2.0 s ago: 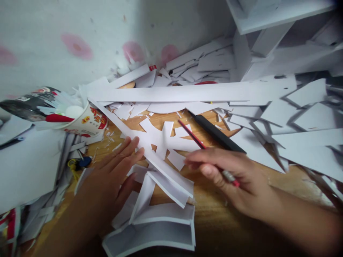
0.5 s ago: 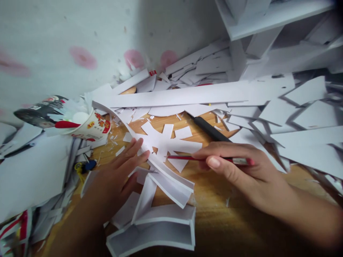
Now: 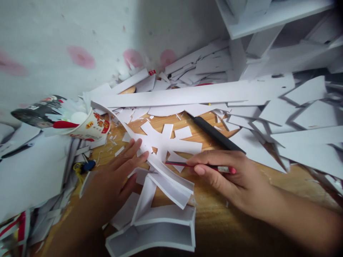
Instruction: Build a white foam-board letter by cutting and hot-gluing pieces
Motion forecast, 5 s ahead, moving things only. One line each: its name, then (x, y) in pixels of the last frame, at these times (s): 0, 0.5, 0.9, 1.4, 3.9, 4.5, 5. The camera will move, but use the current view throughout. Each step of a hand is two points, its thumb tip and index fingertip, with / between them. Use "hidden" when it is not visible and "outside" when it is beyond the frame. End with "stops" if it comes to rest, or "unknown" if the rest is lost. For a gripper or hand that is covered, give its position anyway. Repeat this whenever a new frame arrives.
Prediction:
red pencil: (201, 166) (201, 169) (225, 145) (217, 112) (196, 120) stops
black utility knife: (217, 134) (217, 134) (217, 134) (217, 134) (202, 130) (199, 132) (224, 128)
long white foam-board strip: (141, 146) (141, 146) (141, 147) (136, 151) (124, 151) (125, 155) (113, 156)
left hand: (135, 172)/(148, 154) (134, 173)/(148, 155) (135, 171)/(148, 155) (133, 165)/(139, 171) (133, 153)/(122, 141) (136, 155)/(124, 139) (128, 157)/(113, 136)
right hand: (196, 167)/(187, 175) (196, 170)/(185, 176) (234, 144)/(221, 144) (211, 138)/(210, 114) (206, 154)/(197, 148) (208, 148)/(200, 138) (224, 140)/(210, 120)

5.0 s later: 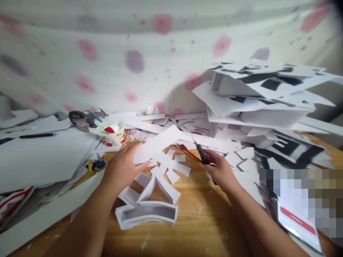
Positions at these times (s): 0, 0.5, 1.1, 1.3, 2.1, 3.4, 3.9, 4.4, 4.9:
black utility knife: (203, 156) (187, 179) (187, 177) (187, 178) (189, 182) (189, 182) (190, 184) (192, 187) (193, 188)
long white foam-board strip: (138, 156) (147, 171) (149, 174) (149, 173) (149, 179) (160, 173) (160, 174) (163, 178) (165, 181)
left hand: (147, 159)/(142, 144) (160, 175)/(157, 152) (163, 179)/(158, 155) (163, 179)/(159, 155) (159, 183)/(159, 163) (171, 178)/(164, 161) (172, 180)/(163, 163) (171, 182)/(164, 171) (172, 186)/(166, 173)
right hand: (203, 164)/(197, 152) (188, 184)/(185, 182) (186, 182)/(181, 177) (185, 182)/(180, 176) (183, 183)/(176, 175) (186, 185)/(181, 181) (186, 186)/(182, 182) (183, 185)/(179, 181) (183, 184)/(176, 181)

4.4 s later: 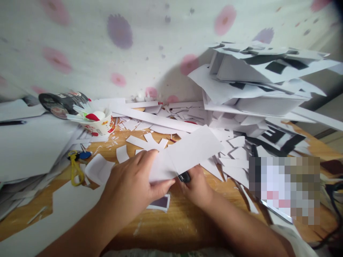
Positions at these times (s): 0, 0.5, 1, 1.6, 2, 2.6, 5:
black utility knife: (185, 176) (186, 178) (185, 171) (184, 163) (183, 158) (185, 145) (178, 158)
long white foam-board strip: (155, 169) (157, 172) (158, 173) (162, 175) (102, 214) (140, 148) (102, 137)
small rectangular foam-board piece: hidden hidden hidden hidden (212, 158) (234, 179) (218, 225)
left hand: (163, 173)/(156, 162) (164, 177)/(159, 164) (165, 179)/(160, 166) (169, 181)/(164, 169) (183, 208)/(179, 184) (158, 152)/(157, 130) (212, 219)/(214, 209)
right hand: (176, 175)/(172, 171) (176, 174)/(169, 172) (172, 173)/(167, 165) (169, 165)/(166, 155) (175, 152)/(173, 151) (181, 155)/(182, 138) unknown

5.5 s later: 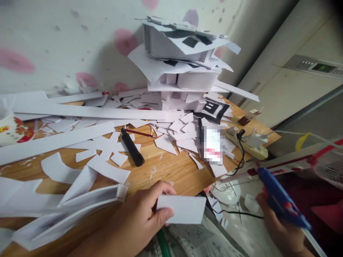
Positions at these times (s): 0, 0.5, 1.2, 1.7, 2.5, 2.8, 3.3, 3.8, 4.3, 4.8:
small rectangular foam-board piece: (181, 210) (51, 165) (61, 151) (64, 152) (81, 140) (69, 138) (80, 140) (84, 141) (86, 144) (88, 145)
blue hot glue gun: hidden (155, 130) (132, 126) (133, 125) (144, 141) (140, 154) (140, 156) (139, 157) (140, 155) (142, 152)
left hand: (168, 207)/(172, 199) (30, 168)/(15, 163) (54, 151)/(45, 151) (56, 151)/(49, 155) (61, 155)/(55, 157) (54, 153)/(53, 155) (60, 155)/(62, 157) (63, 156)/(64, 158) (63, 157)/(67, 159) (65, 157)/(67, 161)

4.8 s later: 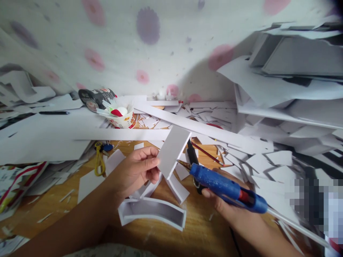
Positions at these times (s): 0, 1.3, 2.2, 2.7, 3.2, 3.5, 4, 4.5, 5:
small rectangular foam-board piece: (173, 151) (175, 154) (175, 157) (175, 158) (169, 146) (168, 144) (168, 144) (169, 146) (170, 148)
blue hot glue gun: (225, 188) (232, 182) (242, 178) (244, 177) (226, 185) (219, 190) (215, 191) (215, 191) (223, 189)
left hand: (164, 161)/(159, 161) (164, 162)/(160, 162) (165, 163)/(162, 164) (166, 164)/(164, 165) (160, 157)/(158, 157) (160, 156)/(157, 157) (160, 157)/(157, 156) (160, 158)/(158, 158) (161, 158)/(160, 159)
right hand: (203, 190)/(207, 196) (209, 184)/(212, 183) (213, 177)/(217, 184) (215, 174)/(215, 174) (205, 188)/(215, 197) (201, 194)/(207, 200) (200, 195)/(208, 202) (202, 195)/(209, 202) (203, 191)/(209, 197)

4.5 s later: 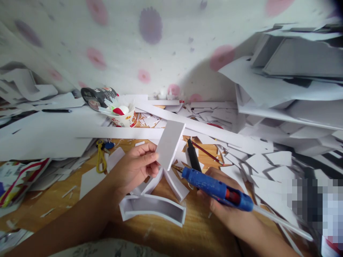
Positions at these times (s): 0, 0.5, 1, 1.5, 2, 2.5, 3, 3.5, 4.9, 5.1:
blue hot glue gun: (214, 188) (222, 187) (221, 187) (223, 186) (221, 191) (218, 191) (219, 190) (216, 188) (220, 186) (222, 185)
right hand: (202, 193)/(209, 199) (203, 188)/(208, 194) (204, 191)/(207, 197) (204, 188)/(211, 195) (203, 192)/(210, 198) (203, 196)/(211, 202) (205, 190)/(211, 199) (203, 189)/(213, 200) (206, 187)/(217, 197) (207, 187)/(217, 197)

